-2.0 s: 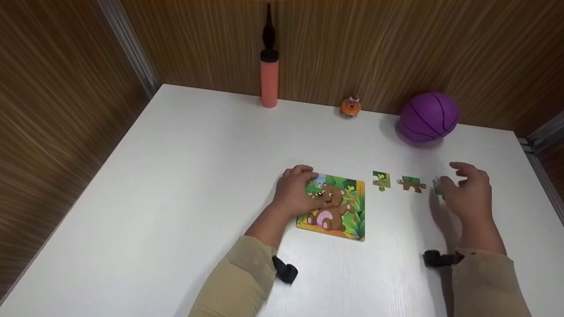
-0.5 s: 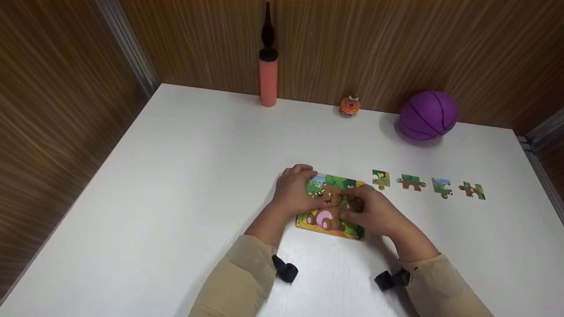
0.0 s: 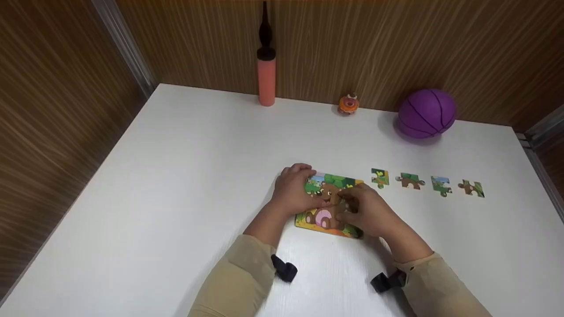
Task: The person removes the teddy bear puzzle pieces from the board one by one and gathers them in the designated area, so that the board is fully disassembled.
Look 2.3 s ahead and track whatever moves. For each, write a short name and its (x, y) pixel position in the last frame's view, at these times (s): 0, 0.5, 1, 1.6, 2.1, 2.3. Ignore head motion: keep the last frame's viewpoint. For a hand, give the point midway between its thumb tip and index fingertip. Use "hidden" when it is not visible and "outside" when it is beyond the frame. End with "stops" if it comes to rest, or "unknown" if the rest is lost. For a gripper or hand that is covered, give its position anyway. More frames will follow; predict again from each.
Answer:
brown bear face puzzle piece: (330, 202) (331, 202) (332, 199) (336, 199) (349, 202) (359, 203)
right hand: (343, 202) (344, 202) (343, 202) (349, 200) (362, 202) (373, 202)

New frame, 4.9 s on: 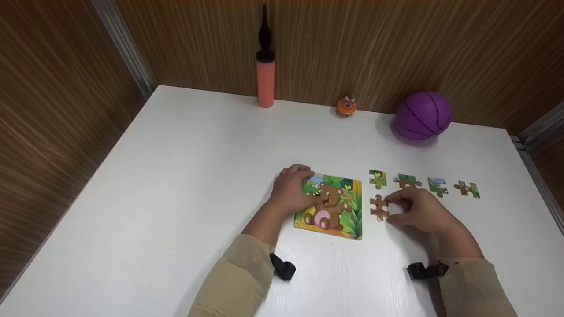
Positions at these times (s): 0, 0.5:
right hand: (392, 208) (386, 195)

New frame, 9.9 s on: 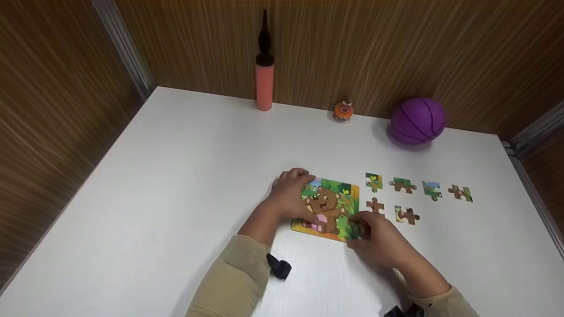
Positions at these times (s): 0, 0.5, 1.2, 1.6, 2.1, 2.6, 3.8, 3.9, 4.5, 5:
green leafy corner puzzle piece: (345, 226) (347, 226) (356, 219) (382, 208) (421, 204) (441, 212) (442, 221) stops
right hand: (353, 230) (355, 231) (367, 220) (391, 210) (431, 203) (448, 211) (450, 221) (451, 221) (445, 212) (408, 206)

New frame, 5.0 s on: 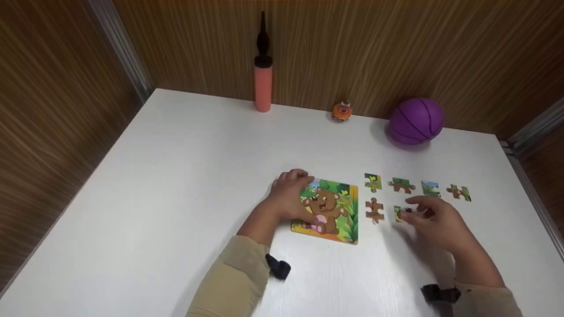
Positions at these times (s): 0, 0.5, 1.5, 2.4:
right hand: (407, 206) (358, 223) (343, 230) (346, 228)

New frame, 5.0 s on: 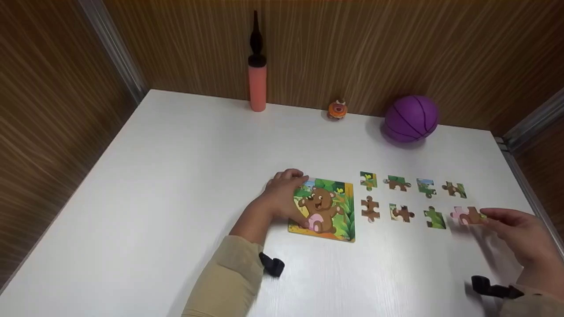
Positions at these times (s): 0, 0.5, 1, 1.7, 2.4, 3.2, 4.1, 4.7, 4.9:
left hand: (314, 197) (314, 197) (314, 196) (314, 197) (314, 197) (314, 197) (314, 197) (309, 183) (307, 183)
right hand: (485, 214) (488, 218) (482, 222) (488, 215) (443, 193) (354, 212) (317, 225) (318, 220) (318, 219)

